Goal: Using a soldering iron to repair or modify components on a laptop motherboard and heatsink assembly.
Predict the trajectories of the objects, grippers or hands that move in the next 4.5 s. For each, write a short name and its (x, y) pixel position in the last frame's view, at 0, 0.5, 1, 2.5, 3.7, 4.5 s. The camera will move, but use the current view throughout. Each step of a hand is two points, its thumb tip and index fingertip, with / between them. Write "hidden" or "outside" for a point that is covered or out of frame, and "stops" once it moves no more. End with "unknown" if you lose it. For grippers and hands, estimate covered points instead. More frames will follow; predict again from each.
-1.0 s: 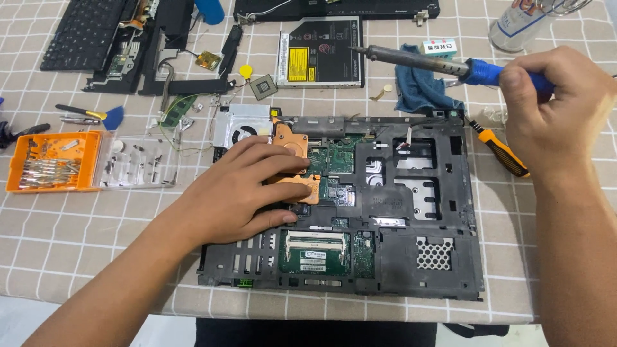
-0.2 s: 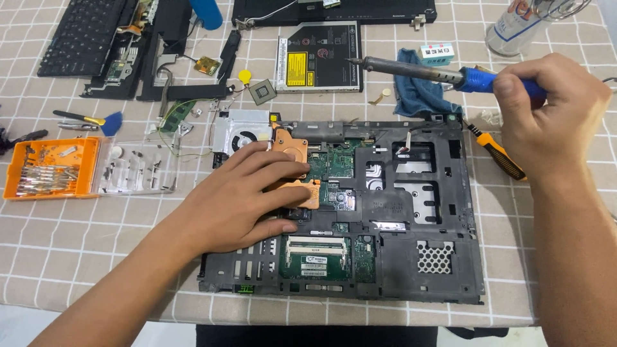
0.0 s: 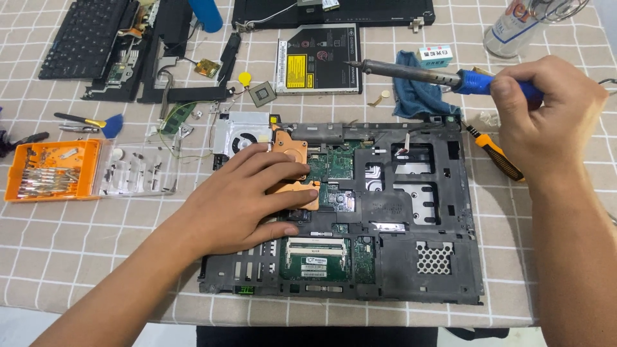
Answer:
blue-handled soldering iron: (455, 81) (454, 81) (455, 80) (460, 76) outside outside
left hand: (299, 230)/(313, 196) (297, 234)/(297, 202) (297, 234)/(298, 193) (296, 232)/(306, 203) (310, 176)/(295, 174) (483, 76)/(481, 63)
right hand: (501, 74)/(497, 87) (501, 73)/(495, 83) (502, 72)/(496, 81) (508, 71)/(501, 79) outside outside

